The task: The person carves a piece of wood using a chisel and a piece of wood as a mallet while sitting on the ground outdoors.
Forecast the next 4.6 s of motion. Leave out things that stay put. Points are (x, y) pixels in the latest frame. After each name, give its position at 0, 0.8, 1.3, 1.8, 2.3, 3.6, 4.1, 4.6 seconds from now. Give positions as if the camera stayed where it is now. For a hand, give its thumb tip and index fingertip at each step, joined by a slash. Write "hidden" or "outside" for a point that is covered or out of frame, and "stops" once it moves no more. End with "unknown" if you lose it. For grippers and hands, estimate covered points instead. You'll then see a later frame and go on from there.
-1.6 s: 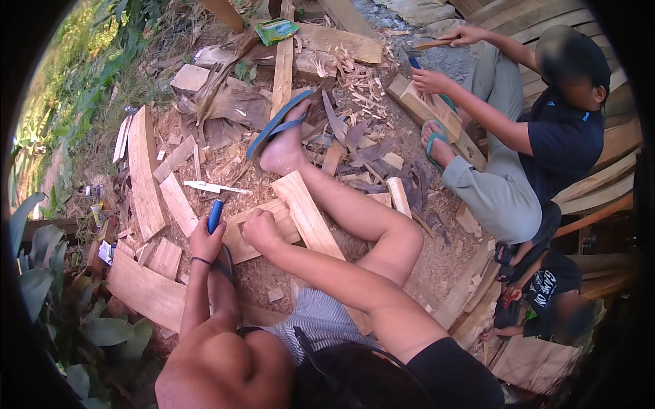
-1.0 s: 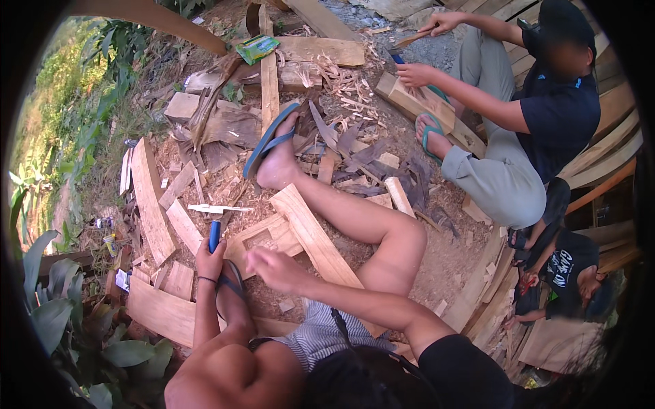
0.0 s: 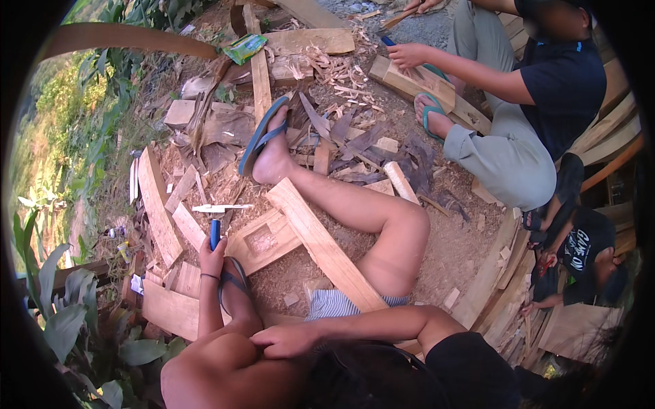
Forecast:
blue-handled chisel: (216, 232) (206, 245) (208, 242) (210, 246) (219, 243) (214, 239) (213, 245) (214, 250)
left hand: (224, 237)/(222, 241) (224, 239)/(214, 238) (222, 238)/(216, 235) (227, 243)/(218, 239) (237, 244)/(228, 240) (230, 243)/(223, 235) (229, 248)/(223, 240) (229, 254)/(222, 242)
right hand: (259, 357)/(249, 354) (318, 269)/(330, 219) (319, 266)/(325, 222) (319, 266)/(326, 221) (319, 265)/(326, 222) (320, 265)/(326, 221) (326, 275)/(329, 224) (332, 275)/(329, 231)

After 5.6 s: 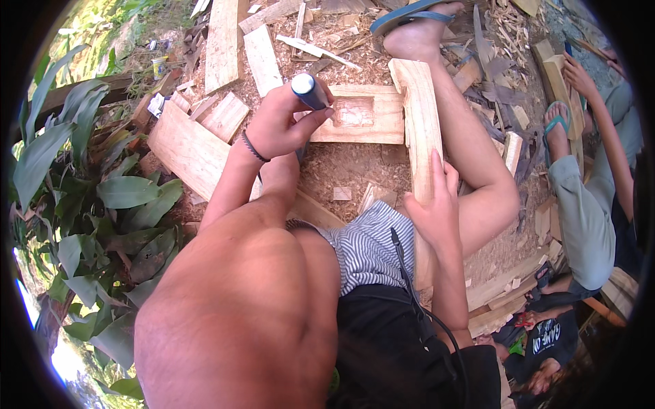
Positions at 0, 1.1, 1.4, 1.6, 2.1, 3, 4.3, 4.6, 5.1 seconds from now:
blue-handled chisel: (312, 94) (319, 85) (307, 88) (298, 90) (276, 96) hidden (288, 107) (316, 97) (297, 100)
long curved wooden plank mallet: (425, 158) (432, 70) (322, 44) (296, 45) (433, 99) (276, 60) (404, 127) (416, 99) (324, 91)
left hand: (325, 114)/(331, 101) (332, 109)/(336, 89) (320, 118)/(330, 99) (310, 108)/(313, 81) (295, 106)/(289, 88) (302, 112)/(309, 104) (310, 115)/(304, 100) (332, 111)/(328, 105) (331, 116)/(331, 98)
right hand: (411, 195)/(437, 150) (389, 199)/(419, 89) (402, 193)/(384, 90) (391, 168)/(381, 56) (426, 158)/(452, 92) (385, 210)/(387, 109) (401, 177)/(420, 131) (417, 175)/(440, 110) (389, 200)/(386, 124)

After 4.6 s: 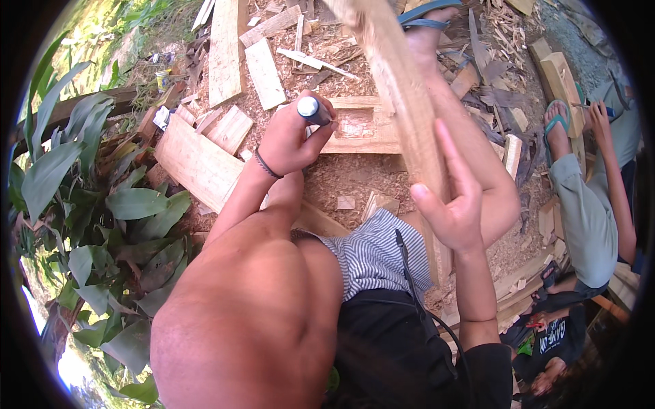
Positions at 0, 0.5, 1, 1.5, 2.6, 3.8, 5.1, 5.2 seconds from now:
blue-handled chisel: (316, 112) (298, 116) (281, 119) (337, 115) (283, 93) (407, 144) (415, 147) (416, 147)
long curved wooden plank mallet: (411, 112) (323, 109) (429, 125) (477, 113) (393, 165) (495, 149) (509, 151) (508, 151)
left hand: (332, 125)/(328, 120) (331, 129)/(331, 112) (298, 122)/(286, 109) (337, 132)/(339, 121) (298, 91)/(278, 74) (424, 161)/(423, 148) (444, 169)/(434, 148) (444, 169)/(434, 148)
right hand: (414, 186)/(435, 121) (388, 211)/(383, 138) (426, 186)/(443, 133) (435, 213)/(475, 128) (389, 201)/(411, 162) (466, 220)/(493, 191) (467, 162)/(487, 138) (467, 160)/(487, 136)

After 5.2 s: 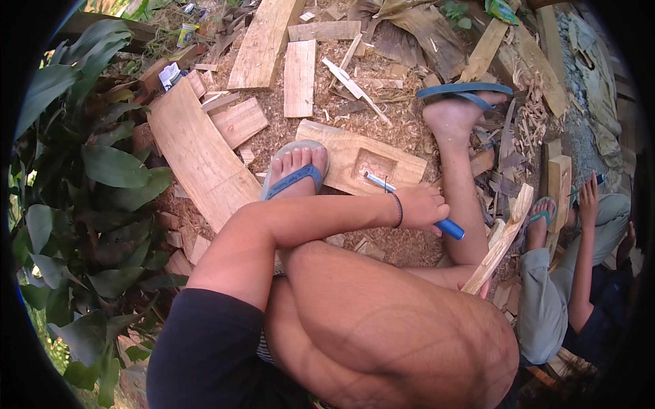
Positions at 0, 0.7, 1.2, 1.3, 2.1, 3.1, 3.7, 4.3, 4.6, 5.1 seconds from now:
long curved wooden plank mallet: (501, 242) (463, 231) (502, 247) (493, 240) (506, 249) (489, 238) (502, 239) (480, 226) (492, 232) (472, 220)
left hand: (436, 236)/(434, 214) (433, 227)/(431, 208) (433, 230)/(431, 209) (438, 241)/(437, 219) (438, 225)/(434, 204) (422, 239)/(423, 221) (432, 235)/(427, 215) (427, 217)/(428, 203) (426, 210)/(425, 204) (425, 210)/(424, 201)
right hand: (466, 240)/(486, 221) (477, 173)/(495, 161) (475, 118)/(493, 115) (475, 119)/(493, 115) (487, 190)/(499, 178) (462, 294)/(471, 273) (469, 288)/(480, 271) (465, 286)/(478, 267) (466, 273)/(480, 255) (456, 272)/(473, 254)

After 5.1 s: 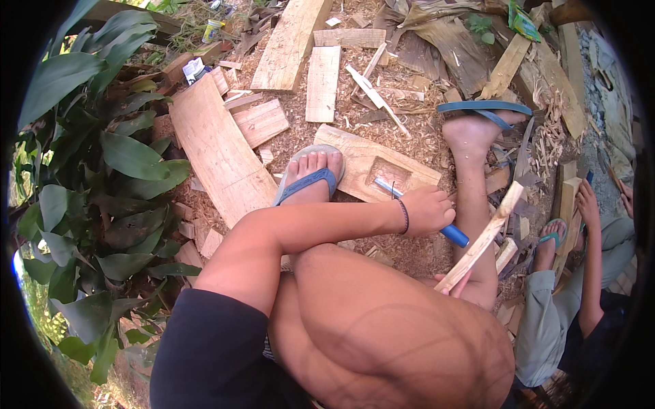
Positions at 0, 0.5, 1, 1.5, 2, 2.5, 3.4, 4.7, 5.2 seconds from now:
blue-handled chisel: (425, 214) (327, 101) (421, 221) (435, 221) (438, 219) (434, 217) (435, 211) (338, 116) (275, 133)
long curved wooden plank mallet: (483, 239) (489, 261) (493, 259) (493, 254) (529, 273) (519, 259) (515, 267) (472, 244) (455, 235)
left hand: (438, 224)/(438, 215) (341, 90)/(342, 96) (429, 240)/(432, 231) (443, 241)/(447, 228) (451, 237)/(451, 224) (448, 238)/(449, 224) (447, 226)/(446, 214) (357, 118)/(353, 114) (287, 130)/(291, 123)
right hand: (462, 289)/(481, 273) (469, 285)/(482, 270) (469, 288)/(482, 274) (467, 291)/(481, 274) (498, 305)/(511, 293) (482, 304)/(503, 287) (449, 291)/(473, 276) (442, 278)/(462, 259) (425, 244)/(455, 227)

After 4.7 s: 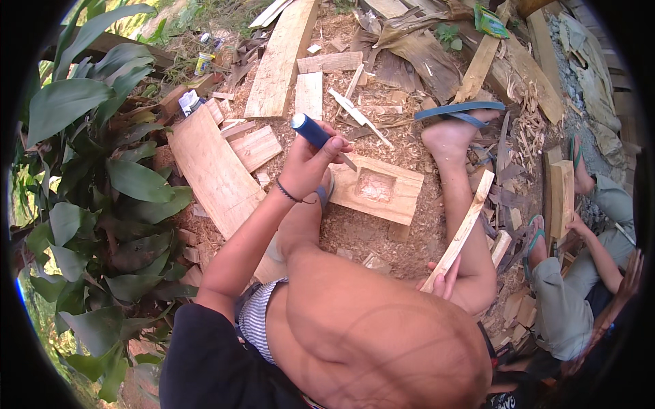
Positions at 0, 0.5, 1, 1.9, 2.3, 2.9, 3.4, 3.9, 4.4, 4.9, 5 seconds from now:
blue-handled chisel: (318, 137) (265, 159) (300, 185) (315, 192) (311, 184) (307, 177) (302, 176) (303, 174) (295, 170) (275, 169) (272, 167)
long curved wooden plank mallet: (461, 235) (438, 227) (438, 215) stops
left hand: (334, 137)/(331, 134) (275, 154)/(278, 149) (321, 185)/(319, 177) (332, 198)/(328, 187) (330, 189)/(326, 182) (328, 181)/(323, 176) (326, 178)/(321, 175) (325, 175)/(321, 173) (319, 172)/(315, 171) (293, 165)/(290, 164) (292, 163)/(289, 162)
right hand: (438, 273)/(455, 253) (416, 242)/(441, 222) (360, 175)/(366, 176) (356, 182)/(360, 179) (357, 165)/(359, 160) (352, 184)/(361, 170) (345, 195)/(355, 183) (347, 200)/(357, 191) (350, 192)/(356, 186) (342, 192)/(344, 186) (342, 193)/(344, 187)

